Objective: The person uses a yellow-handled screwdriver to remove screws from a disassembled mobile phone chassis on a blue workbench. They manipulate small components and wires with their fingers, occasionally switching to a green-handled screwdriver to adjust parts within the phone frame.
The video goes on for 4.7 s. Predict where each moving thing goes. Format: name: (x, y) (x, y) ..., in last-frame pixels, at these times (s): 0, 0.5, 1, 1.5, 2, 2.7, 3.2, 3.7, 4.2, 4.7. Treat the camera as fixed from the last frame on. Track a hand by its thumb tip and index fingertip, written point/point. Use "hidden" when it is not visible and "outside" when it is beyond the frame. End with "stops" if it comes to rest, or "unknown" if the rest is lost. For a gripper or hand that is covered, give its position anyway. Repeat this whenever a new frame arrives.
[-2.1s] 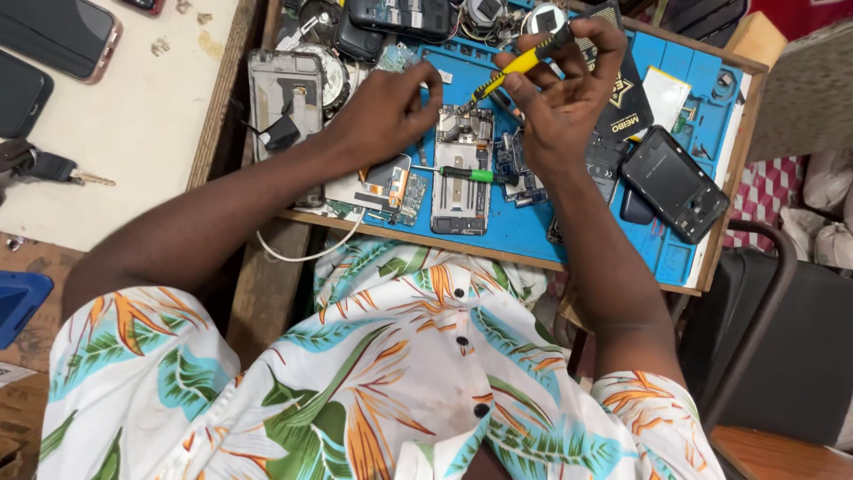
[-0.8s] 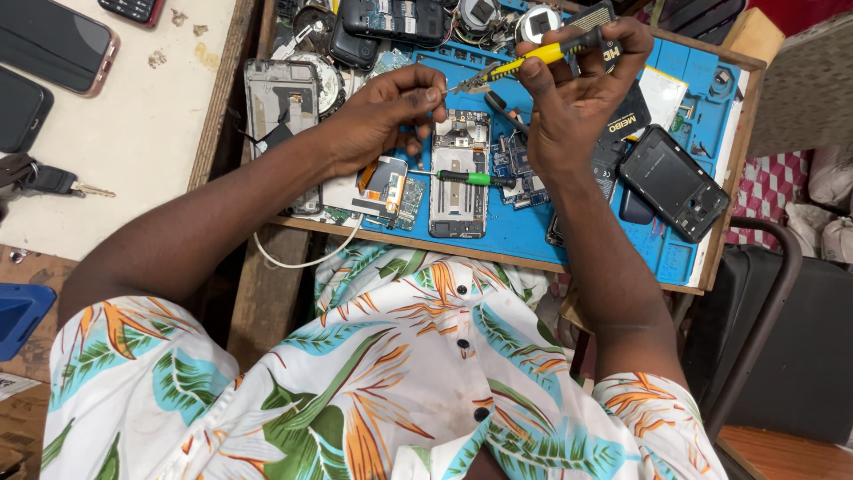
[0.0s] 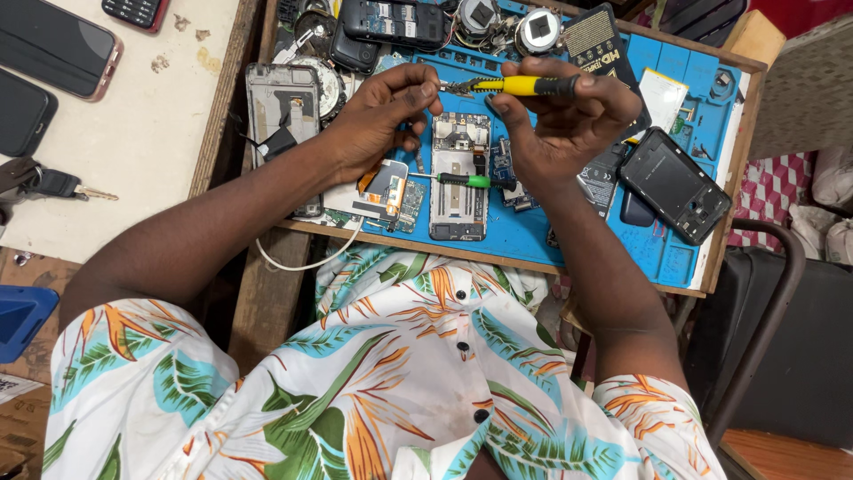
yellow and black screwdriver: (520, 85) (525, 83) (530, 78) (548, 68) (482, 99) (465, 107) (464, 110) (453, 121) (455, 115) (447, 122)
left hand: (431, 89)/(438, 93) (438, 91)/(446, 92) (440, 90)/(449, 96) (439, 119)/(449, 64) (427, 146)/(434, 130) (430, 147)/(433, 127) (432, 147)/(433, 125) (428, 144)/(432, 121) stops
right hand: (500, 100)/(576, 84) (506, 97)/(584, 73) (508, 89)/(585, 67) (528, 75)/(618, 36) (468, 117)/(506, 69) (453, 128)/(481, 78) (451, 131)/(476, 83) (437, 139)/(460, 100) (443, 135)/(464, 94) (449, 139)/(455, 112)

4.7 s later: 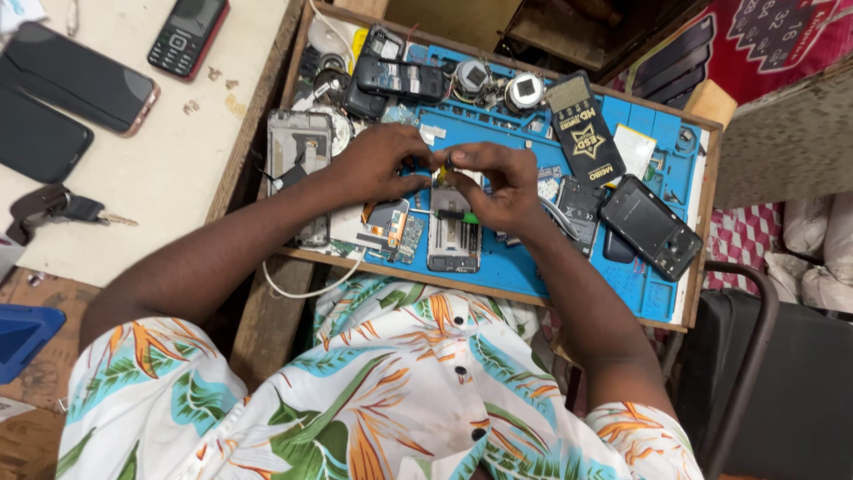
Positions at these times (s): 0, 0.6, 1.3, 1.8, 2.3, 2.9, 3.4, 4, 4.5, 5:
yellow and black screwdriver: (446, 168) (453, 169) (451, 168) (453, 166) (451, 171) (452, 169) (453, 172) (456, 170) (448, 174) (438, 186)
right hand: (447, 182)/(454, 159) (442, 186)/(464, 161) (440, 181)/(461, 162) (438, 179)/(464, 154) (437, 187)/(458, 164) (444, 185)/(465, 161) (440, 185)/(463, 164) (444, 187)/(468, 159) (437, 186)/(456, 169) (446, 194)/(449, 188)

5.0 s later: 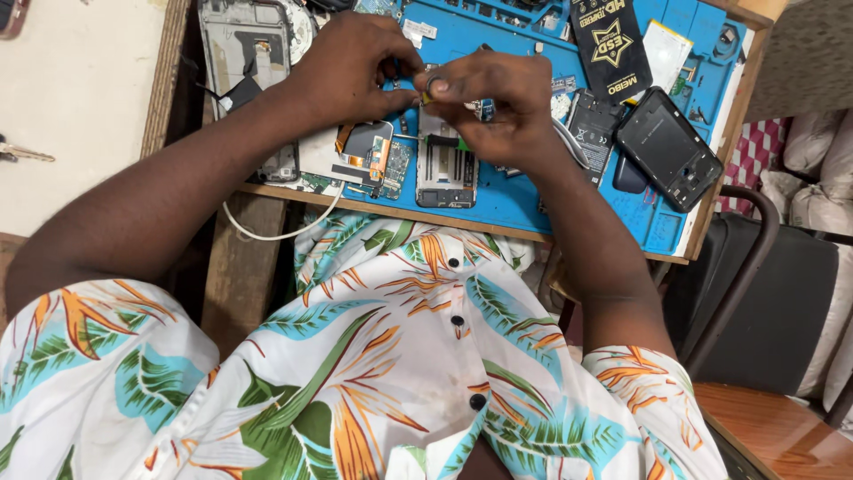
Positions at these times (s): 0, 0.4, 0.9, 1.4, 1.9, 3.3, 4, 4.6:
yellow and black screwdriver: (429, 93) (439, 72) (456, 100) (461, 93) (499, 21) (503, 6) outside outside
left hand: (411, 102)/(413, 70) (413, 104)/(413, 73) (411, 101)/(413, 74) (414, 104)/(414, 75) (414, 103)/(418, 78) (445, 120)/(446, 99) (445, 105)/(446, 97) (442, 104)/(441, 93)
right hand: (439, 104)/(444, 98) (437, 103)/(458, 50) (456, 123)/(464, 58) (458, 113)/(473, 47) (494, 42)/outside (495, 31)/outside (506, 25)/outside (504, 26)/outside

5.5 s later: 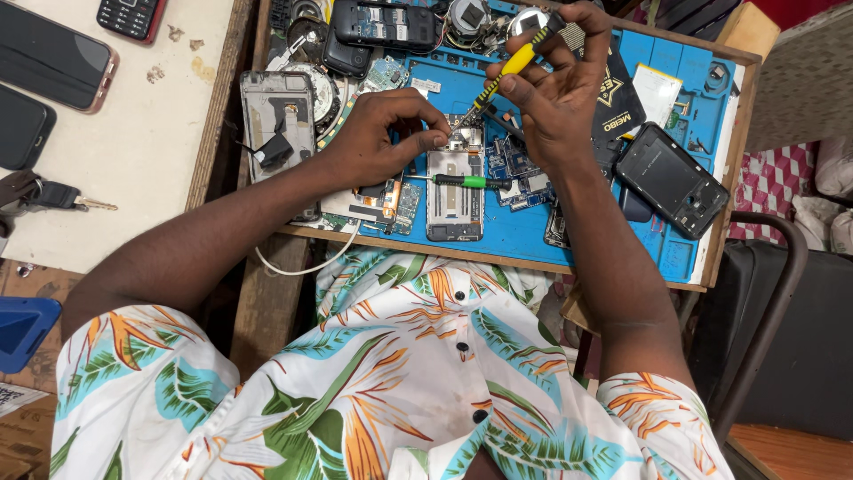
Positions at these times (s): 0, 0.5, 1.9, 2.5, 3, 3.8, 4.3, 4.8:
yellow and black screwdriver: (518, 61) (507, 80) (535, 69) (511, 106) (504, 110) (489, 111) (483, 126) (488, 131)
left hand: (442, 140)/(442, 135) (442, 136)/(436, 131) (440, 147)/(443, 121) (433, 156)/(439, 134) stops
right hand: (502, 84)/(562, 24) (492, 98)/(549, 46) (516, 90)/(585, 40) (497, 124)/(539, 80) (490, 125)/(529, 80) (485, 131)/(509, 89) (483, 139)/(499, 109) (471, 144)/(496, 122)

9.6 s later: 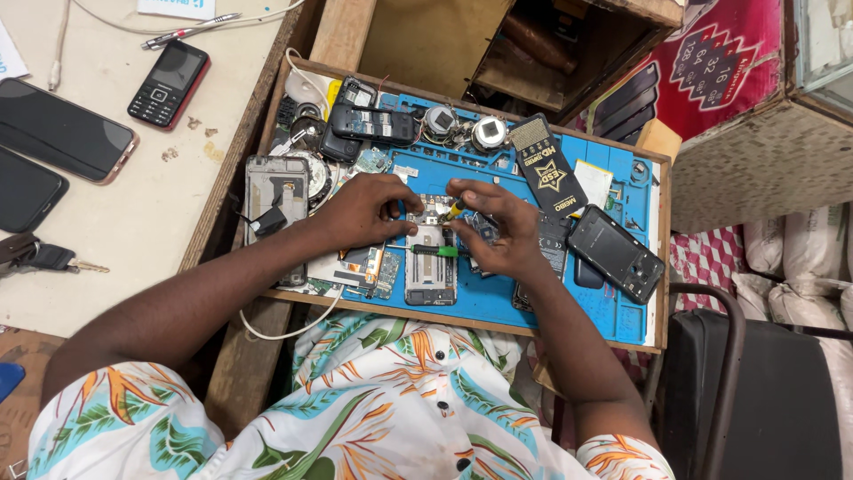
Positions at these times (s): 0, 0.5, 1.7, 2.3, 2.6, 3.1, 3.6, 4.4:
yellow and black screwdriver: (456, 209) (461, 210) (472, 210) (476, 211) (473, 216) (479, 214) (500, 210) (517, 197)
left hand: (412, 234)/(414, 212) (412, 236)/(416, 214) (415, 250)/(420, 221) (403, 235)/(426, 206) (399, 217)/(421, 205) (398, 230)/(414, 211) (395, 230)/(414, 214) (416, 228)/(429, 211)
right hand: (455, 229)/(467, 201) (452, 226)/(473, 201) (456, 225)/(484, 198) (464, 223)/(489, 198) (472, 228)/(486, 202) (475, 229)/(493, 201) (491, 222)/(529, 197) (513, 202)/(544, 182)

